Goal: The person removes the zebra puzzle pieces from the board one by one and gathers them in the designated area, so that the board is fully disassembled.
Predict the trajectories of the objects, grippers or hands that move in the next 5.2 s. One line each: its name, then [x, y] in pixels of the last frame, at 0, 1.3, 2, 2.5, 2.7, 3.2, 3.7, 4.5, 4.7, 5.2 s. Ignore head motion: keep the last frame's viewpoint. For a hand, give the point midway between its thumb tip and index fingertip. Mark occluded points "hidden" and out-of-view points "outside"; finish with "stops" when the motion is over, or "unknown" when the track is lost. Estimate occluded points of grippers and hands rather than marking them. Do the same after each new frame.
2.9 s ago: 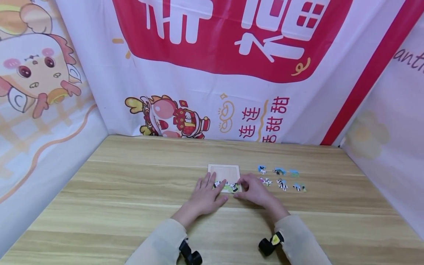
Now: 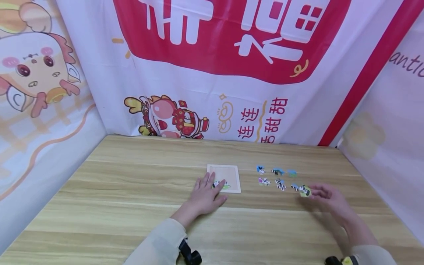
green zebra corner puzzle piece: [305, 191] [303, 201] stops
right hand: [305, 191] [303, 201] [299, 188] [265, 176] [251, 175] [229, 178] [223, 185] stops

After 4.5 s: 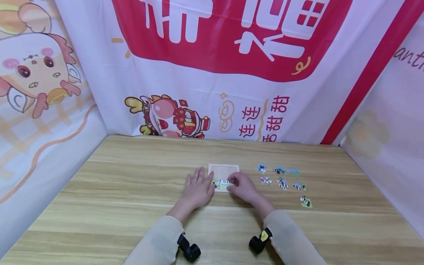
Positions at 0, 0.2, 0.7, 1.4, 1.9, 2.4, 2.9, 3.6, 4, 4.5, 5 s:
zebra legs edge puzzle piece: [225, 185] [225, 184] [224, 184] [225, 183] [236, 181] [252, 181] [283, 184] [290, 196] stops
right hand: [224, 184] [224, 184] [223, 183] [225, 183] [236, 180] [251, 179] [279, 182] [289, 195] stops

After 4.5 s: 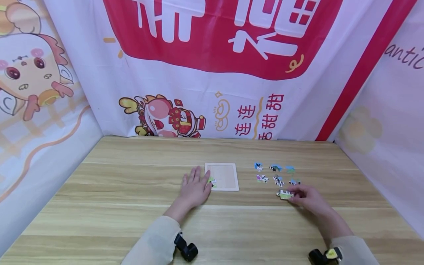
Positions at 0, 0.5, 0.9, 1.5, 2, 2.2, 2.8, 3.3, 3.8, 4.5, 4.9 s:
green corner puzzle piece with black hoof: [212, 182] [212, 182] [212, 182] [212, 182] [212, 182] [212, 182] [212, 182] [212, 184] [212, 182] [212, 181] [219, 176]
right hand: [284, 194] [283, 193] [283, 192] [270, 179] [238, 175] [228, 173] [214, 179] [211, 182] [211, 182] [211, 182] [218, 177]

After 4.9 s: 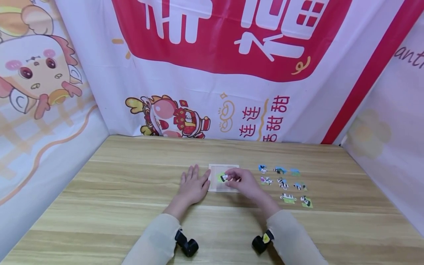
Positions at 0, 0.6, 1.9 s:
green corner puzzle piece with black hoof: [223, 177] [251, 180] [269, 194]
right hand: [222, 178] [249, 180] [267, 193]

